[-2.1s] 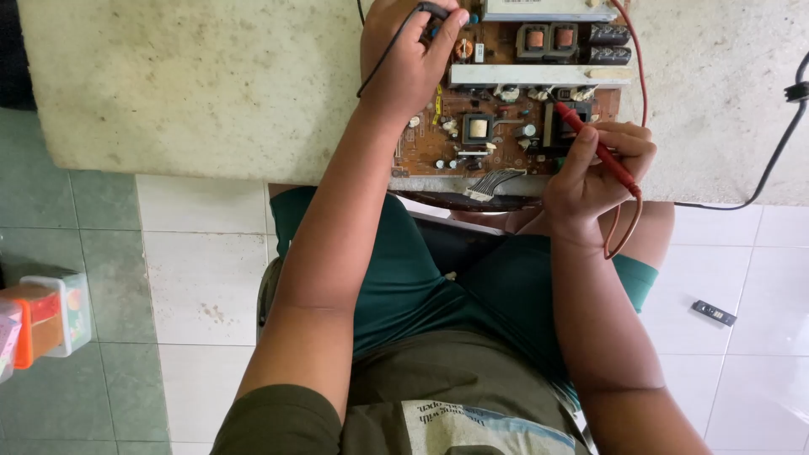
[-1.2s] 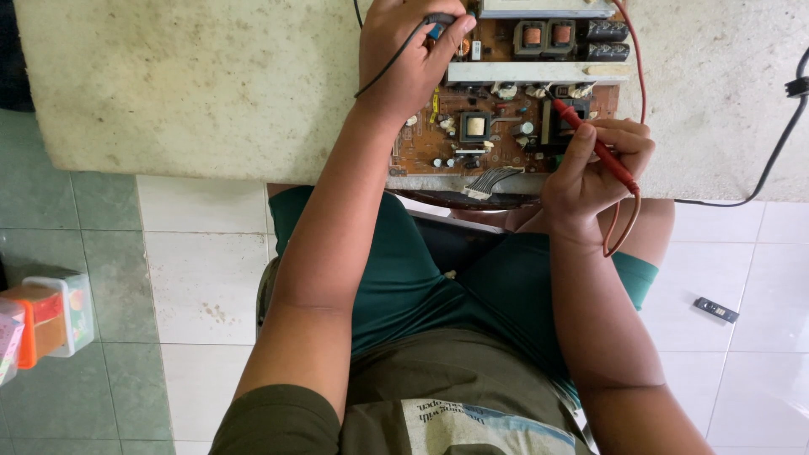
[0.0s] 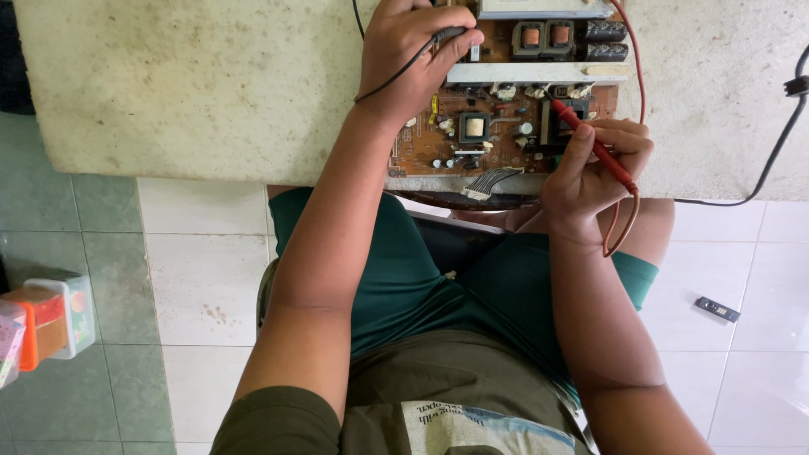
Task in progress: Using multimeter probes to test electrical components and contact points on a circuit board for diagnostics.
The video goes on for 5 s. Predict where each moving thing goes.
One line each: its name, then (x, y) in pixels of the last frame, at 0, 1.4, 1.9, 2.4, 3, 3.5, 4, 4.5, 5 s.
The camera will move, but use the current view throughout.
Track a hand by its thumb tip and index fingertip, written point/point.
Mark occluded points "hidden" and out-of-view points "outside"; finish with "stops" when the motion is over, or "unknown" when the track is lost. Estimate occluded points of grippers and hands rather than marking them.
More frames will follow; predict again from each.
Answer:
red multimeter probe: (595, 148) (748, 46) (713, 29) outside outside stops
black multimeter probe: (450, 33) (440, 14) outside outside outside outside outside outside (484, 8)
left hand: (482, 34)/(470, 31) (474, 24)/(466, 18) (508, 0)/(510, 11) outside outside/(481, 2) outside/(484, 9) outside/(488, 12) outside/(502, 0) (512, 1)/(502, 6)
right hand: (592, 126)/(595, 137) (761, 27)/(752, 36) (692, 27)/(713, 25) outside outside outside stops

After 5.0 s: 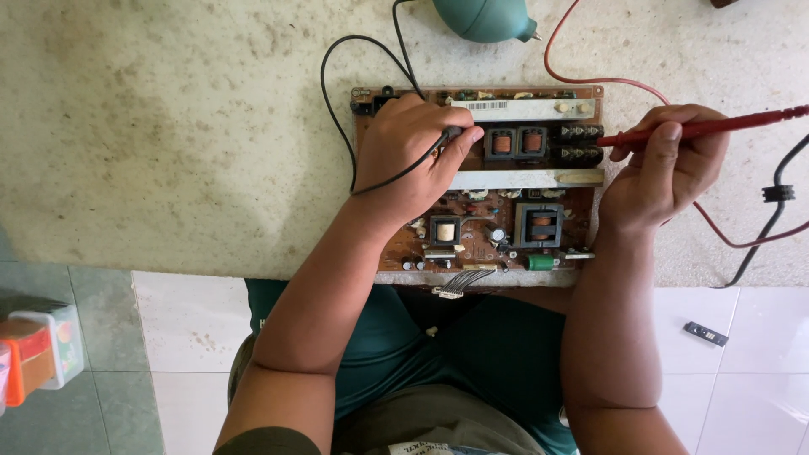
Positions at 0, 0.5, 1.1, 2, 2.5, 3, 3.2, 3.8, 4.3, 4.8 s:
red multimeter probe: (695, 129) (698, 135) (720, 132) (712, 125) stops
right hand: (677, 123)/(668, 117) (684, 127)/(676, 124) (721, 117)/(713, 124) (704, 115)/(698, 114) stops

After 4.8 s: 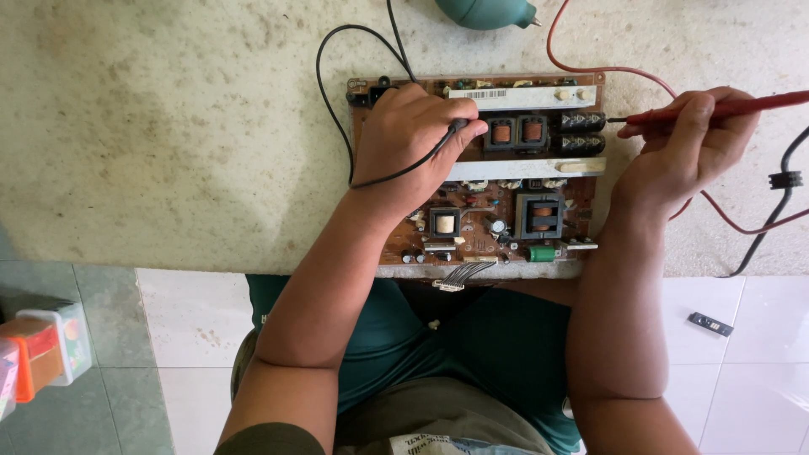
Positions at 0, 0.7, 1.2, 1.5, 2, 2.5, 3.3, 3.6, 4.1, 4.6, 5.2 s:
red multimeter probe: (713, 110) (712, 111) (712, 111) (712, 111) (712, 112) (721, 136) (659, 130) (653, 129) (649, 126) (648, 127) (684, 127)
black multimeter probe: (458, 124) (451, 134) (449, 137) (446, 138) (446, 139) (447, 139) (448, 138) (447, 138) (448, 139) (448, 139) (434, 142)
right hand: (708, 100)/(700, 99) (708, 100)/(703, 97) (711, 101)/(704, 98) (707, 100)/(703, 98) (708, 100)/(703, 97) (728, 123)/(729, 120) (628, 126)/(626, 125) (624, 126)/(618, 125) (617, 121)/(607, 124) (615, 121)/(609, 122) (661, 125)/(657, 121)

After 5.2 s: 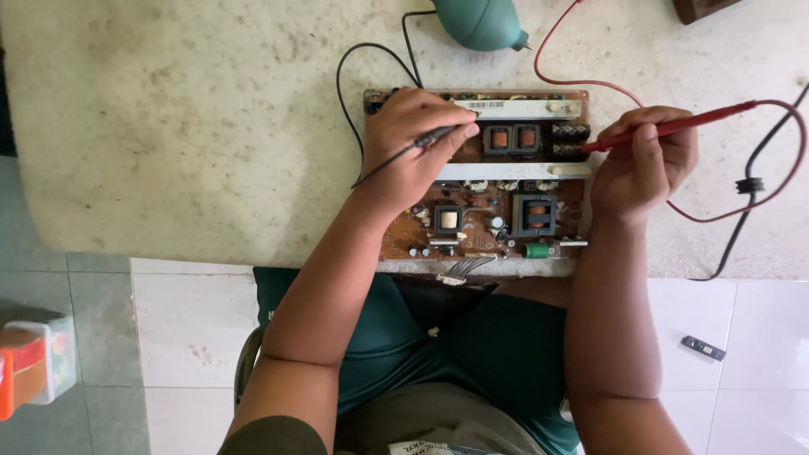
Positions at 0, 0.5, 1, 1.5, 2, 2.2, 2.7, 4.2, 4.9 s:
red multimeter probe: (666, 128) (639, 211) (587, 274) (555, 285) (574, 250) (574, 265) (580, 262) stops
black multimeter probe: (437, 134) (357, 204) (342, 227) (343, 230) (337, 224) (359, 252) (366, 282) (380, 296) (385, 300)
left hand: (477, 128)/(473, 120) (379, 200)/(372, 186) (364, 205)/(357, 203) (370, 206)/(362, 203) (364, 207)/(334, 205) (394, 239)/(370, 234) (399, 266)/(386, 270) (409, 284)/(402, 283) (411, 283)/(404, 284)
right hand: (646, 126)/(642, 123) (627, 197)/(635, 204) (590, 269)/(583, 265) (547, 272)/(547, 276) (572, 247)/(580, 241) (583, 263)/(580, 257) (581, 255)/(581, 249) stops

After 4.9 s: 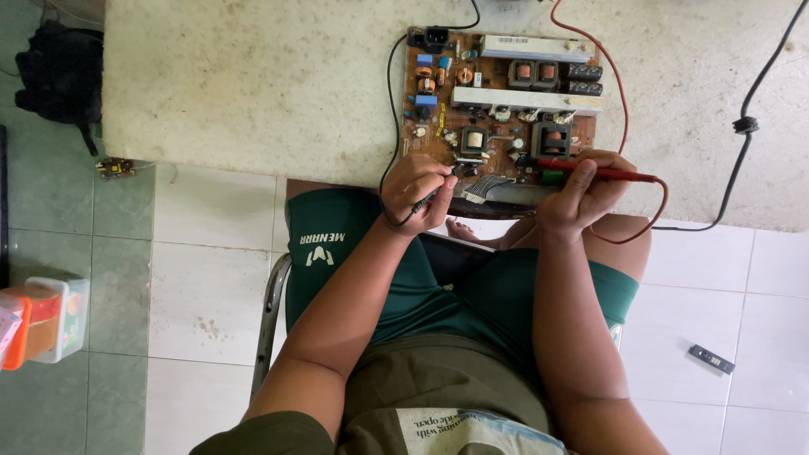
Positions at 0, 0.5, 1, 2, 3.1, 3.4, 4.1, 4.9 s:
black multimeter probe: (427, 197) (429, 199) (430, 197) (440, 219) (443, 215) (442, 215) (441, 215) (436, 207)
left hand: (452, 181)/(445, 184) (452, 182)/(446, 184) (452, 182)/(446, 183) (467, 202)/(460, 203) (468, 193)/(463, 193) (469, 192)/(464, 193) (468, 191)/(465, 192) (466, 185)/(459, 187)
right hand: (596, 159)/(594, 162) (577, 166)/(578, 168) (576, 164)/(571, 166) (584, 160)/(575, 161) (588, 161)/(579, 161) (587, 161)/(577, 162) (581, 159)/(576, 162) (576, 154)/(578, 160)

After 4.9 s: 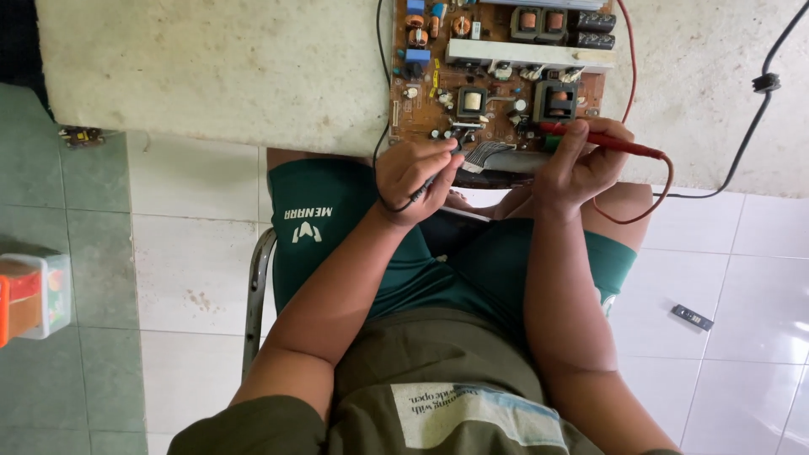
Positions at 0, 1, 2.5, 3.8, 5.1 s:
red multimeter probe: (599, 139) (679, 104) (665, 116) (617, 126) (618, 127)
black multimeter probe: (430, 181) (376, 78) (378, 83) (452, 109) (472, 115)
left hand: (462, 156)/(455, 158) (407, 65)/(403, 64) (414, 66)/(405, 70) (482, 88)/(479, 95) (495, 95)/(495, 95)
right hand: (583, 119)/(584, 126) (670, 89)/(671, 93) (662, 90)/(669, 101) (610, 115)/(617, 126) (609, 115)/(616, 125)

